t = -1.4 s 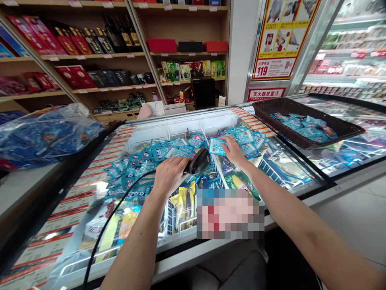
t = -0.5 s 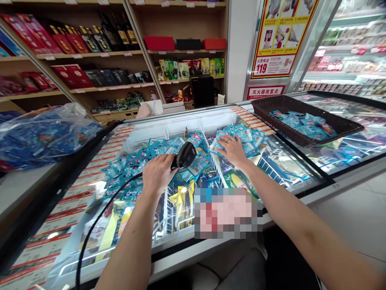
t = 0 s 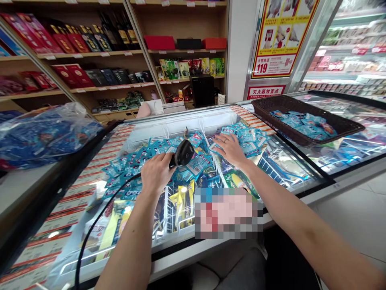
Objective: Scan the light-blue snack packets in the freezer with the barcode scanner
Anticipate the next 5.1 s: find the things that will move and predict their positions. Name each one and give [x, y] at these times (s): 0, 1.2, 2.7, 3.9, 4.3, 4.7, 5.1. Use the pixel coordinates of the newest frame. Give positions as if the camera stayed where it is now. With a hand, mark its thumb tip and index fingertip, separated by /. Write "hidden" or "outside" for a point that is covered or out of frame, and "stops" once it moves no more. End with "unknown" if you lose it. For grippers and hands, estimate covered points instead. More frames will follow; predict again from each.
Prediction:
black corded barcode scanner: [182, 155] [189, 158] [171, 150] [160, 149] [155, 149] [152, 148] [161, 148]
light-blue snack packet: [197, 165] [211, 147] [212, 146] [210, 145] hidden hidden hidden
light-blue snack packet: hidden hidden hidden [179, 154] [179, 154] [179, 154] [190, 150]
left hand: [174, 164]/[174, 157] [180, 166]/[181, 159] [166, 161]/[162, 154] [157, 159]/[152, 154] [152, 161]/[147, 154] [149, 160]/[145, 154] [155, 161]/[152, 153]
right hand: [215, 149]/[213, 141] [215, 152]/[216, 140] [218, 147]/[218, 138] [210, 156]/[209, 145] [205, 156]/[200, 150] [182, 159]/[191, 154] [198, 149]/[200, 147]

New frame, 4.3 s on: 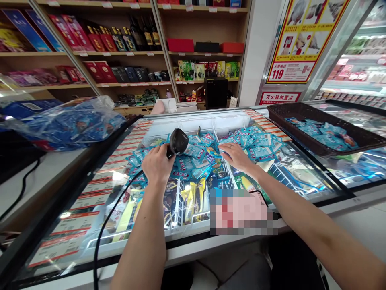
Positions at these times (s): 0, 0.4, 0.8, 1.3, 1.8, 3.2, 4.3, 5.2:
black corded barcode scanner: [177, 143] [175, 142] [182, 143] [203, 156] [207, 159] [189, 146] [185, 147] [198, 153]
light-blue snack packet: [194, 151] [194, 151] [207, 148] [227, 147] [227, 147] [228, 144] hidden hidden
light-blue snack packet: hidden hidden hidden hidden hidden hidden [213, 159] [228, 143]
left hand: [173, 153]/[169, 147] [171, 153]/[168, 147] [176, 154]/[174, 147] [194, 163]/[196, 156] [198, 165]/[199, 158] [183, 156]/[181, 149] [178, 156]/[177, 148] [188, 160]/[189, 154]
right hand: [222, 154]/[217, 149] [200, 155]/[207, 151] [215, 147]/[217, 145] [236, 145]/[237, 143] [236, 145]/[237, 143] [232, 152]/[235, 146] [216, 168]/[218, 155] [232, 146]/[231, 139]

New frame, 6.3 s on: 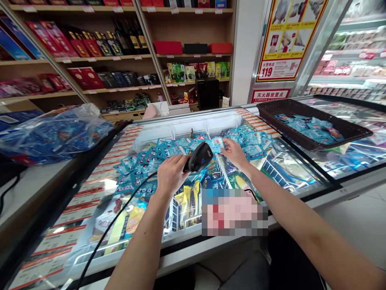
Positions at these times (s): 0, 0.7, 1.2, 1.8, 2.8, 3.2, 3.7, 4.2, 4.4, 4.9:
black corded barcode scanner: [198, 159] [181, 154] [175, 151] [169, 151] [177, 153] [192, 158] [196, 159] [198, 159] stops
light-blue snack packet: [215, 145] [229, 145] [227, 144] hidden hidden hidden hidden hidden hidden hidden
light-blue snack packet: hidden [199, 145] [199, 145] [199, 145] [213, 139] [217, 144] stops
left hand: [189, 166]/[190, 159] [175, 163]/[174, 156] [169, 162]/[166, 154] [163, 162]/[160, 154] [170, 162]/[170, 155] [181, 165]/[183, 158] [186, 165]/[188, 159] [186, 166]/[189, 159] stops
right hand: [222, 149]/[218, 142] [238, 144]/[235, 137] [219, 155]/[218, 151] [210, 149]/[212, 145] [218, 143]/[219, 134] [225, 145]/[224, 138] [223, 146]/[223, 141] stops

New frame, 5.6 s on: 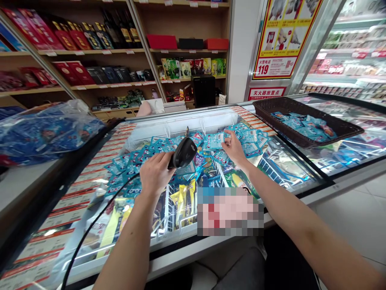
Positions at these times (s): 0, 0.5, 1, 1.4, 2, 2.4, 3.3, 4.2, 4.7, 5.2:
black corded barcode scanner: [183, 154] [174, 152] [164, 149] [161, 149] [169, 151] [170, 152] [183, 157] [192, 160] [185, 157] [173, 153]
light-blue snack packet: hidden [185, 168] [185, 168] [185, 168] [185, 168] [185, 168] [204, 149] [205, 148] [211, 144] [222, 142]
left hand: [173, 163]/[174, 155] [167, 161]/[166, 154] [157, 160]/[155, 153] [156, 161]/[153, 154] [161, 162]/[160, 154] [163, 162]/[161, 154] [174, 164]/[174, 158] [179, 167]/[183, 160] [175, 165]/[176, 158] [164, 162]/[165, 155]
right hand: [223, 143]/[224, 132] [229, 140]/[227, 134] [218, 146]/[219, 147] [201, 170]/[191, 163] [202, 168]/[197, 154] [203, 167]/[195, 155] [210, 151]/[214, 153] [210, 151]/[215, 153] [215, 147]/[217, 146] [231, 140]/[231, 135]

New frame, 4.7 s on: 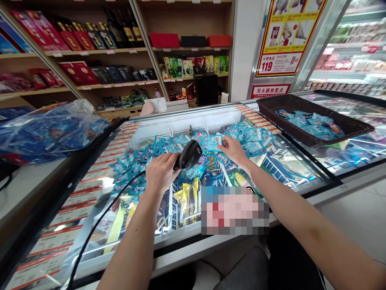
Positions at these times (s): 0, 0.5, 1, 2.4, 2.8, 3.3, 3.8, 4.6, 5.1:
black corded barcode scanner: [189, 155] [176, 152] [171, 152] [150, 155] [166, 159] [173, 161] [174, 161] [173, 160] [168, 158]
light-blue snack packet: [214, 143] [225, 140] [225, 139] hidden hidden hidden hidden hidden hidden
light-blue snack packet: hidden hidden hidden [177, 149] [185, 144] [187, 147] [188, 145] [195, 145] [225, 141]
left hand: [179, 163]/[180, 157] [168, 161]/[168, 153] [163, 161]/[164, 151] [142, 167]/[140, 158] [156, 169]/[157, 160] [163, 171]/[163, 162] [164, 171]/[165, 163] [163, 171]/[165, 162] [158, 168]/[159, 160]
right hand: [219, 146]/[220, 144] [234, 139]/[235, 133] [225, 145]/[225, 143] [182, 154]/[191, 152] [189, 154]/[197, 152] [190, 154]/[198, 152] [191, 154]/[199, 152] [198, 147]/[207, 145] [232, 139]/[236, 137]

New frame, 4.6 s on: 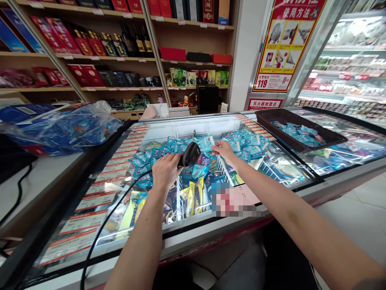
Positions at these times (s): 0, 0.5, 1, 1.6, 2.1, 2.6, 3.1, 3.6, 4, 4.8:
black corded barcode scanner: [189, 155] [185, 153] [172, 149] [171, 148] [173, 149] [178, 151] [198, 155] [211, 147] [210, 152] [212, 152]
light-blue snack packet: [207, 144] [230, 143] [232, 142] hidden hidden hidden hidden hidden hidden hidden
light-blue snack packet: hidden hidden hidden [194, 144] [198, 146] [207, 145] [218, 146] [222, 142] stops
left hand: [181, 164]/[182, 157] [177, 161]/[177, 154] [166, 159]/[165, 152] [164, 159]/[163, 151] [167, 160]/[165, 153] [170, 159]/[169, 153] [190, 161]/[192, 155] [202, 153]/[203, 148] [202, 157]/[203, 152] [204, 158]/[205, 152]
right hand: [209, 146]/[216, 145] [236, 142]/[240, 140] [212, 144]/[208, 143] [199, 149]/[200, 151] [199, 154]/[206, 146] [212, 148]/[213, 138] [224, 147]/[225, 144] stops

